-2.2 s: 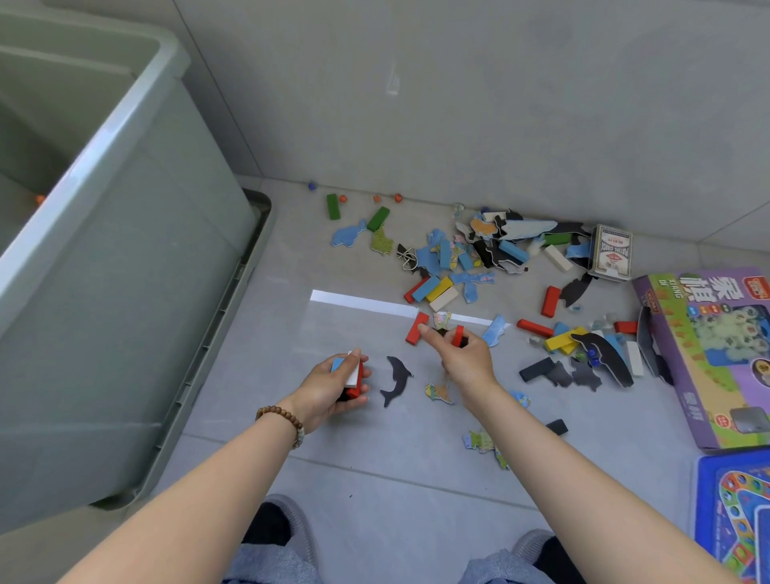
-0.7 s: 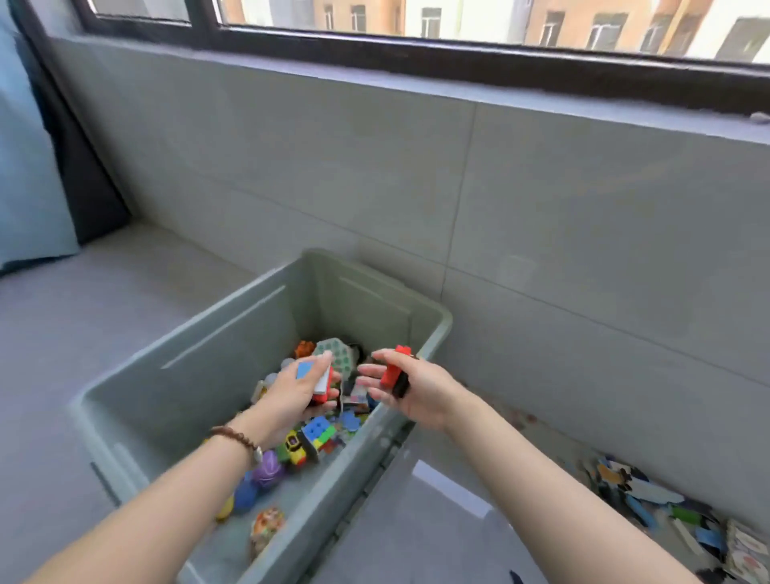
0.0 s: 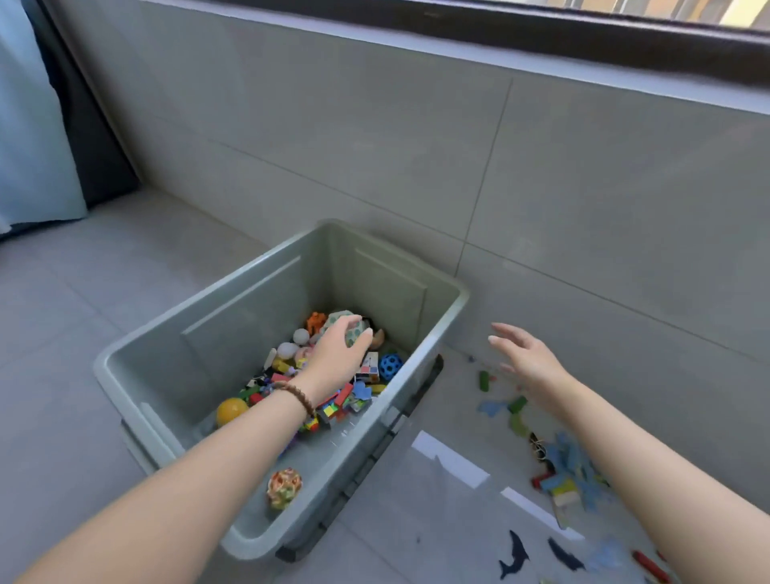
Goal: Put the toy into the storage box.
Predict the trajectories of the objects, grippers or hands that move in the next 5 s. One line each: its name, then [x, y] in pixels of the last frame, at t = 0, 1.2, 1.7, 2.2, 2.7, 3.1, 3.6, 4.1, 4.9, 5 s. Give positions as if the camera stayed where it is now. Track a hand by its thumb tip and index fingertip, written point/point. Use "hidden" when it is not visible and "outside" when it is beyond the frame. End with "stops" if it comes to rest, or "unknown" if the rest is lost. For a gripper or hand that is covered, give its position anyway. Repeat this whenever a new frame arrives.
black dolphin puzzle piece: [517, 554] [516, 552] [520, 553] [522, 546] [530, 531] [566, 549] [566, 549] [569, 554] [533, 514] [528, 508]
small black puzzle piece: [565, 555] [573, 556] [580, 564] [594, 559] [603, 556] [555, 541] [534, 538] [530, 541] [542, 525] [537, 520]
long light blue puzzle piece: [605, 555] [605, 555] [605, 555] [605, 555] [605, 555] [605, 555] [591, 544] [593, 552] [552, 500] [542, 496]
left hand: [369, 327]/[361, 313] [512, 572]/[515, 524] [517, 558]/[521, 537] [535, 574]/[522, 523] [532, 518]/[528, 526] [532, 503]/[541, 518] [530, 523]/[523, 514] [526, 522]/[519, 513] [534, 487]/[541, 496] [533, 489]/[537, 494]
right hand: [489, 337]/[490, 323] [563, 569]/[566, 550] [567, 572]/[578, 571] [576, 564]/[586, 567] [587, 563]/[588, 559] [582, 542]/[590, 542] [553, 541]/[581, 530] [561, 551]/[576, 542] [568, 512]/[574, 504] [553, 508]/[562, 500]

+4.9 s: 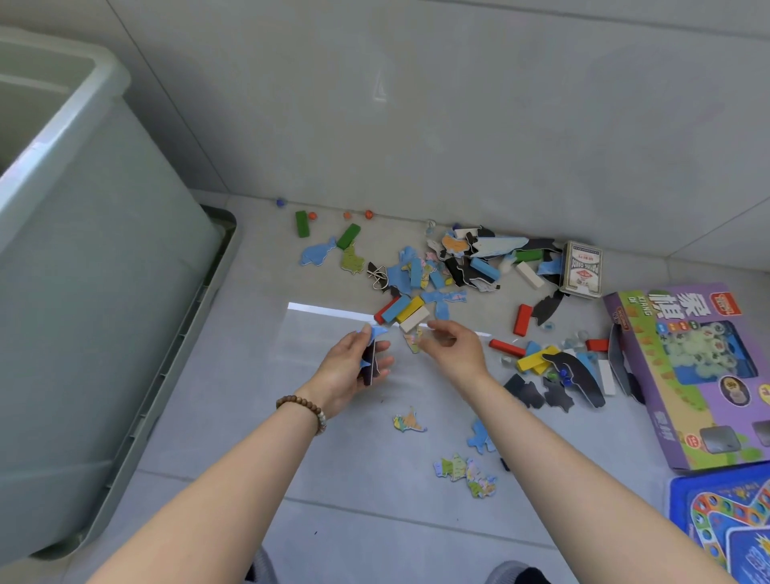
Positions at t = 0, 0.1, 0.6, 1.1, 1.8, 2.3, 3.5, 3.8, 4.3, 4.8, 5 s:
small black puzzle piece: [367, 371] [361, 368] [364, 361] [341, 333] [327, 333] [124, 187] hidden hidden hidden hidden hidden
long light blue puzzle piece: [374, 337] [362, 335] [355, 336] [339, 286] [318, 280] outside hidden hidden hidden hidden hidden
small multicolored puzzle piece: [413, 341] [413, 338] [365, 336] [345, 322] [331, 322] [124, 162] hidden hidden hidden hidden hidden
bunch of red, blue, yellow and white blocks: [403, 311] [403, 311] [403, 311] [398, 315] [414, 309] [252, 48] hidden hidden hidden hidden hidden
left hand: [368, 327]/[380, 333] [368, 330]/[376, 332] [354, 310]/[386, 324] [340, 296]/[350, 308] [327, 298]/[337, 308] [94, 102]/[133, 131] outside outside [279, 179]/[270, 167] [311, 206]/[287, 186] [308, 210]/[291, 198]
right hand: [415, 336]/[426, 323] [402, 338]/[415, 324] [380, 321]/[392, 312] [389, 333]/[390, 299] [396, 318]/[406, 295] [214, 37]/[235, 29] outside [213, 45]/[253, 48] [364, 202]/[370, 184] [339, 232]/[340, 213] [340, 228]/[344, 208]

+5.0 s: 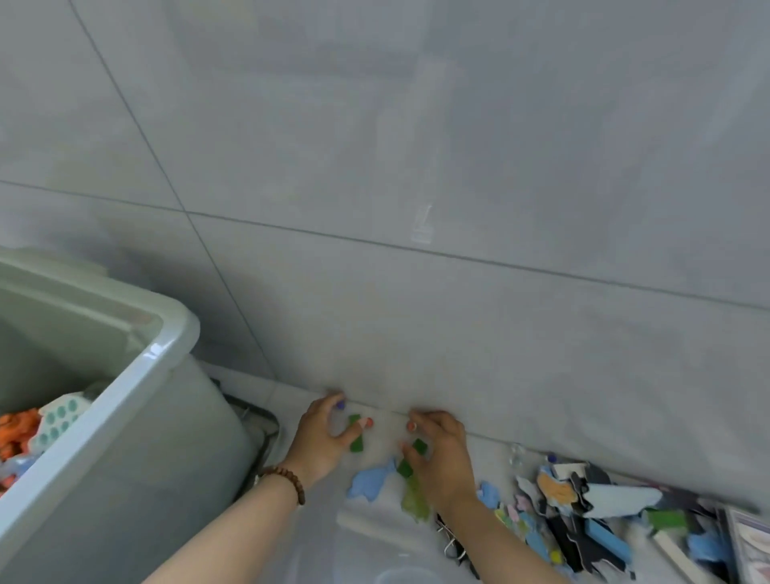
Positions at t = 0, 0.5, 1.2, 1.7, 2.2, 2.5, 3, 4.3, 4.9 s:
blue marble: [340, 405] [370, 428] [383, 450] [394, 468] [368, 478] [352, 485] hidden hidden hidden
pale orange marble: [410, 425] [412, 425] [420, 442] hidden hidden hidden hidden hidden hidden
red-orange marble: hidden hidden [432, 449] [395, 481] [333, 494] [349, 504] hidden hidden hidden
green block: [411, 458] [411, 458] [411, 458] [417, 467] [421, 475] [379, 456] [312, 493] hidden hidden
green block: [355, 434] [355, 434] [355, 434] [355, 434] [355, 434] [355, 434] [355, 434] [333, 489] [305, 533]
green dinosaur puzzle piece: [415, 499] [415, 499] [415, 499] [415, 499] [415, 499] [415, 499] [413, 504] [315, 517] [320, 521]
blue dinosaur puzzle piece: [369, 480] [369, 480] [369, 480] [369, 480] [369, 480] [369, 480] [369, 480] [369, 480] [384, 485]
left hand: [365, 418]/[345, 394] [383, 435]/[385, 423] [373, 409]/[371, 410] [381, 436]/[413, 448] [337, 450]/[354, 457] [345, 452]/[378, 466] [330, 463]/[339, 468] [308, 460]/[343, 479] [310, 467]/[324, 491]
right hand: [402, 445]/[407, 415] [407, 438]/[411, 413] [419, 443]/[416, 439] [398, 456]/[398, 440] [426, 482]/[428, 465] [382, 467]/[391, 460] [400, 518]/[404, 492] [343, 465]/[346, 458] [373, 508]/[385, 458]

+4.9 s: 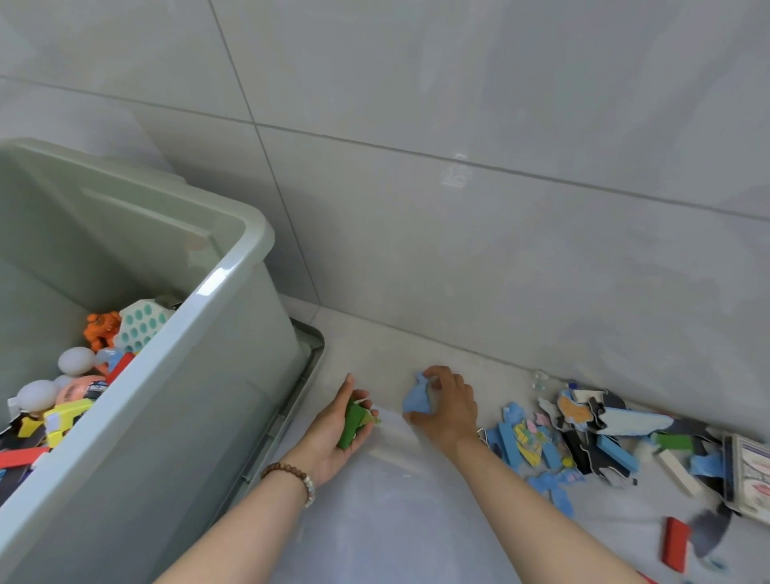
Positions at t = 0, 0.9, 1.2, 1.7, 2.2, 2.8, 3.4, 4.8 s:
green block: [351, 425] [452, 428] [451, 428] [454, 430] [445, 408] [14, 324] hidden hidden
green dinosaur puzzle piece: [365, 417] [472, 455] [472, 457] [471, 460] [463, 436] outside hidden hidden
bunch of blue puzzle pieces and blocks: [526, 441] [501, 437] [484, 425] [476, 422] [507, 404] [219, 266] hidden hidden
left hand: [355, 375]/[367, 395] [482, 422]/[484, 423] [482, 420]/[484, 429] [484, 421]/[488, 439] [476, 398]/[480, 409] outside/[8, 296] outside [528, 442]/[499, 416]
right hand: [406, 414]/[419, 375] [525, 440]/[547, 416] [493, 443]/[517, 404] [480, 444]/[495, 418] [511, 414]/[507, 416] [58, 260]/[71, 288] [86, 315]/[93, 262] [604, 460]/[634, 395]

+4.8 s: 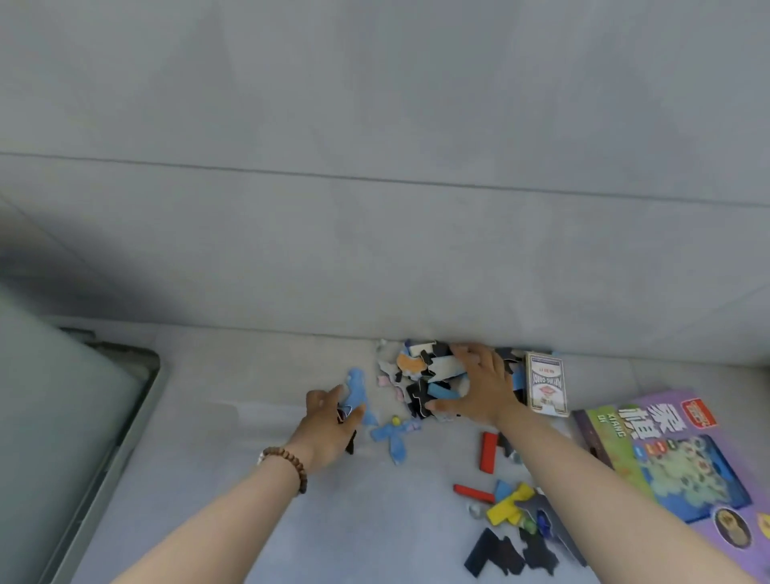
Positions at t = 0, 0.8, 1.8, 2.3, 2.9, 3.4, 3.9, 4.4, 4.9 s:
bunch of whale, orange and black puzzle pieces with red block: [436, 367] [432, 376] [406, 385] [406, 384] [282, 270] outside outside outside hidden
left hand: [362, 403]/[345, 387] [388, 369]/[393, 374] [387, 394]/[384, 384] [395, 390]/[395, 379] [258, 282]/[262, 274] outside outside [265, 360]/[243, 320] [285, 489]/[283, 450]
right hand: [427, 401]/[453, 339] [434, 386]/[462, 350] [419, 394]/[431, 374] [418, 400]/[424, 367] [311, 289]/[317, 238] outside outside [408, 392]/[424, 338] [394, 454]/[408, 408]

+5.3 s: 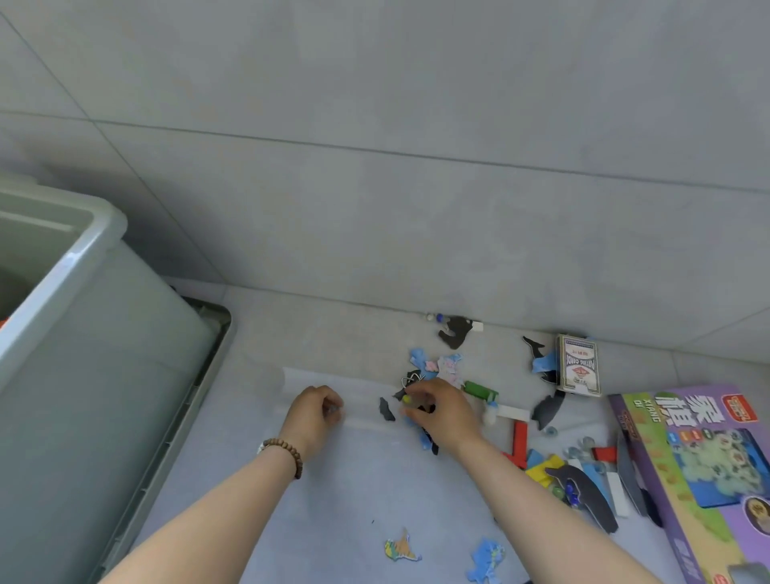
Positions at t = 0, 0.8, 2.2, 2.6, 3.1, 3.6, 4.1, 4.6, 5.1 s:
bunch of black, gray and blue puzzle pieces: [427, 438] [427, 438] [431, 416] [434, 413] [440, 322] [76, 298] [13, 366] [13, 366] hidden
left hand: [336, 411]/[340, 408] [402, 366]/[412, 386] [406, 408]/[411, 408] [410, 412]/[418, 404] [353, 309]/[362, 315] outside outside [76, 230]/[70, 193] [403, 314]/[390, 280]
right hand: [404, 405]/[404, 387] [466, 395]/[466, 386] [425, 427]/[450, 404] [424, 418]/[437, 408] [426, 322]/[435, 315] outside outside [328, 249]/[336, 210] [487, 333]/[496, 310]

